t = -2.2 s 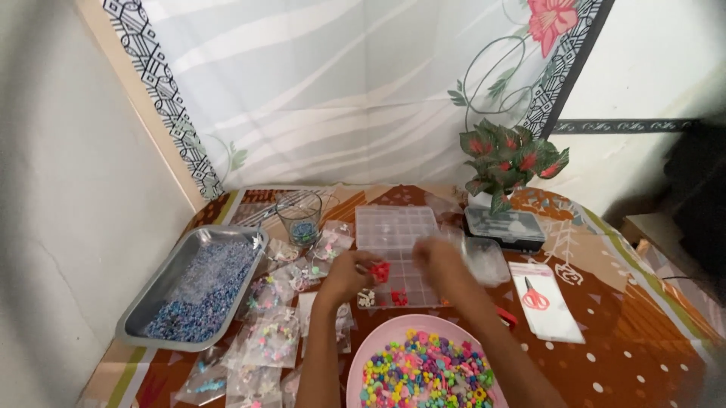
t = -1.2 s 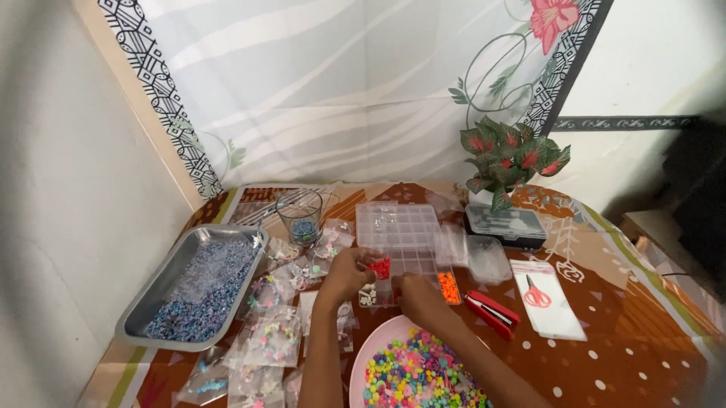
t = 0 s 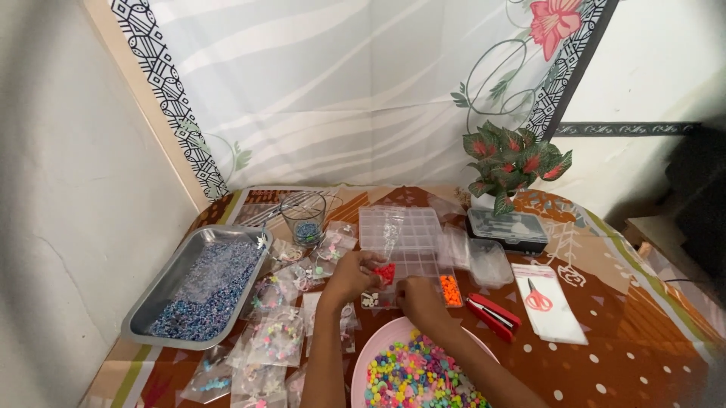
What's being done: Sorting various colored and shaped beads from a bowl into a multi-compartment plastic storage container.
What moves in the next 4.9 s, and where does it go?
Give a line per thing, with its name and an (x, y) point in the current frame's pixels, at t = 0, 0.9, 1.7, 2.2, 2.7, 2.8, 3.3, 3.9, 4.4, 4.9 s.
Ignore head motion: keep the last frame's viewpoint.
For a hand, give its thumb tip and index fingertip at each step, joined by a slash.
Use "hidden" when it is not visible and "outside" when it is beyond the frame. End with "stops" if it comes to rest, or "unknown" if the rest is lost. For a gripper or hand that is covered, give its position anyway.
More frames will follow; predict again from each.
small clear plastic bag of red beads: (386, 270) (397, 284) (387, 270) (386, 270) (386, 271) (386, 270) (392, 276) (395, 274) (389, 270) (386, 269)
left hand: (381, 282)/(386, 260) (388, 300)/(400, 281) (383, 284)/(388, 263) (378, 283)/(389, 268) (382, 284)/(387, 263) (382, 284)/(386, 263) (383, 294)/(389, 272) (390, 292)/(398, 270) (387, 286)/(387, 264) (385, 286)/(386, 266)
right hand: (400, 301)/(400, 301) (408, 244)/(404, 245) (413, 301)/(402, 296) (410, 307)/(404, 307) (403, 304)/(398, 298) (403, 303)/(398, 295) (420, 261)/(417, 256) (430, 235)/(420, 230) (413, 293)/(408, 291) (410, 295)/(411, 288)

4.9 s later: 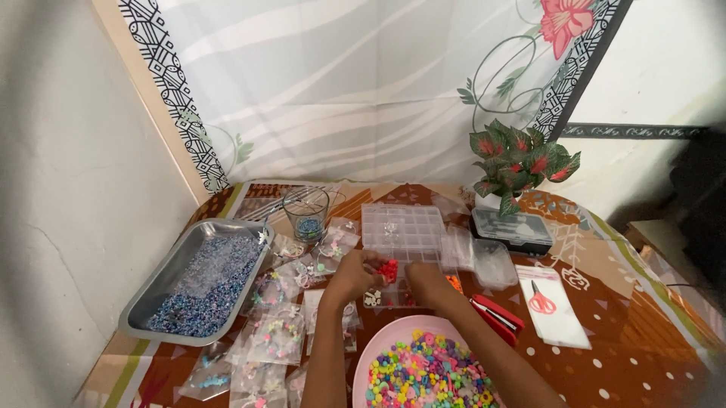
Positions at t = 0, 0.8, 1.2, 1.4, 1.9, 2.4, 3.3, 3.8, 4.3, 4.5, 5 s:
small clear plastic bag of red beads: (388, 266) (388, 265) (386, 268) (386, 269) (398, 279) (378, 263) (379, 263) (393, 272) (383, 266) stops
left hand: (387, 283)/(387, 263) (387, 282)/(385, 263) (385, 283)/(385, 266) (382, 287)/(383, 273) (389, 299)/(399, 281) (378, 280)/(380, 260) (379, 281)/(377, 260) (388, 290)/(392, 273) (381, 283)/(381, 262) stops
right hand: (410, 292)/(412, 286) (403, 292)/(402, 290) (402, 290)/(402, 288) (403, 287)/(403, 285) (413, 248)/(412, 248) (402, 303)/(395, 298) (393, 302)/(393, 299) (404, 238)/(402, 237) (410, 300)/(411, 300) (412, 302)/(411, 301) (411, 289)/(411, 287)

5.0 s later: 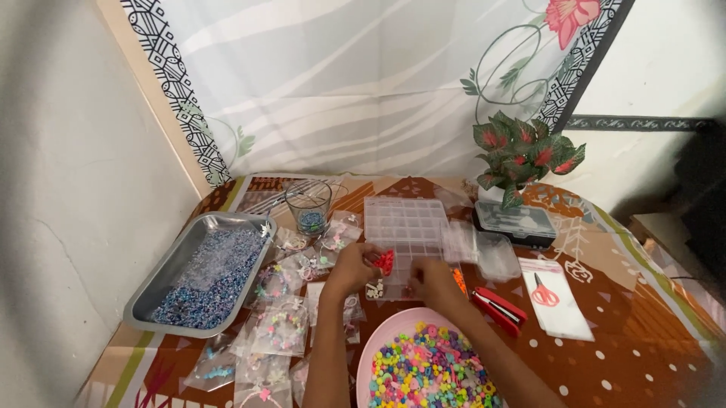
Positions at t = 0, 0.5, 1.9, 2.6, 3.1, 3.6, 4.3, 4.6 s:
right hand: (412, 282)/(412, 279) (408, 293)/(412, 291) (415, 292)/(412, 290) (415, 289)/(411, 284) (413, 293)/(405, 294) stops

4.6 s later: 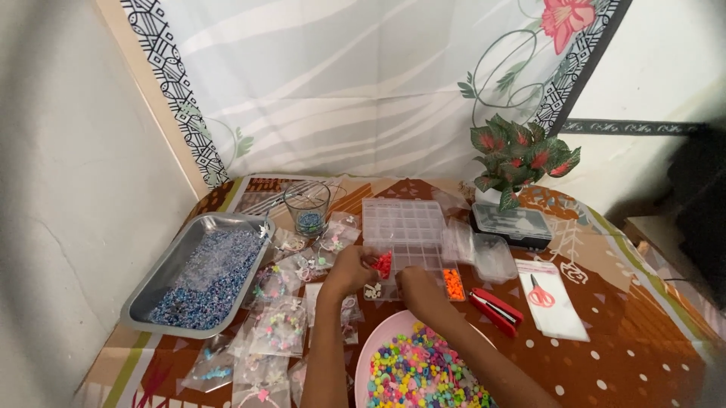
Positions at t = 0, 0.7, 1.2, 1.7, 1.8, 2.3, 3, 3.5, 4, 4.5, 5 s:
left hand: (382, 278)/(381, 256) (379, 277)/(380, 257) (379, 276)/(379, 257) (379, 278)/(378, 258) (378, 278)/(379, 258) (379, 277)/(378, 256) (382, 288)/(390, 277) (381, 279)/(383, 260) stops
right hand: (402, 295)/(401, 293) (407, 289)/(401, 294) (407, 294)/(400, 292) (405, 290)/(404, 291) (405, 289)/(403, 291) (406, 290)/(400, 292) (409, 231)/(405, 235) (418, 286)/(415, 286) (411, 292)/(410, 295) (409, 291)/(409, 283) (410, 288)/(409, 289)

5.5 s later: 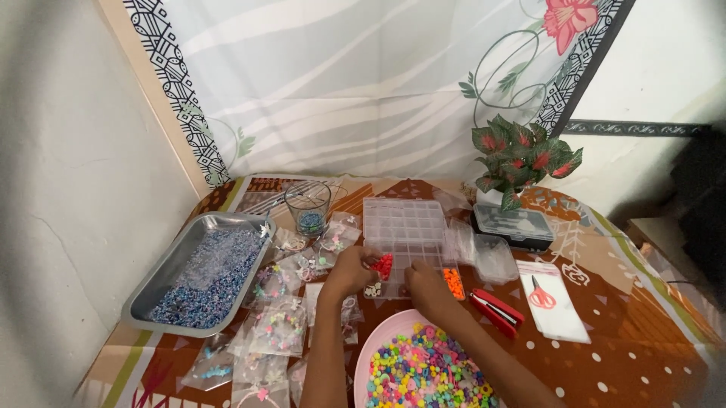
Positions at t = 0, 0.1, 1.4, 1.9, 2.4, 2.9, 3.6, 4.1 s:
left hand: (379, 279)/(382, 259) (379, 279)/(382, 259) (379, 277)/(379, 258) (379, 278)/(379, 259) (377, 277)/(378, 258) (371, 283)/(378, 267) (373, 286)/(377, 269) (378, 290)/(383, 276)
right hand: (414, 289)/(410, 286) (415, 289)/(410, 286) (408, 290)/(404, 288) (412, 293)/(405, 294) (410, 294)/(400, 297) (402, 296)/(401, 297) (405, 296)/(403, 296) (406, 291)/(400, 290)

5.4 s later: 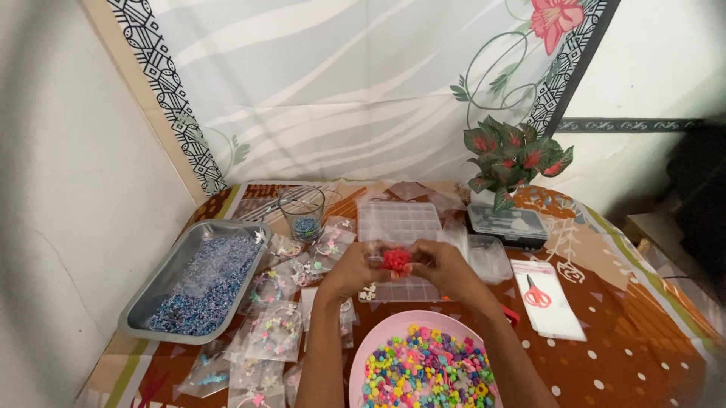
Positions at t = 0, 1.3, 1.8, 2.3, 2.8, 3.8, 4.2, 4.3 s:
small clear plastic bag of red beads: (396, 258) (402, 255) (412, 251) (408, 251) (401, 248) (382, 252) (375, 248) (375, 248)
left hand: (402, 279)/(401, 248) (382, 247)/(390, 242) (409, 254)/(410, 235) (404, 257)/(397, 227) (402, 257)/(395, 231) (361, 273)/(354, 265) (366, 277)/(359, 270) (366, 277)/(360, 269)
right hand: (408, 269)/(405, 262) (408, 276)/(401, 244) (421, 253)/(426, 241) (421, 249)/(420, 239) (412, 248)/(408, 232) (387, 253)/(399, 238) (384, 248)/(391, 241) (383, 249)/(391, 241)

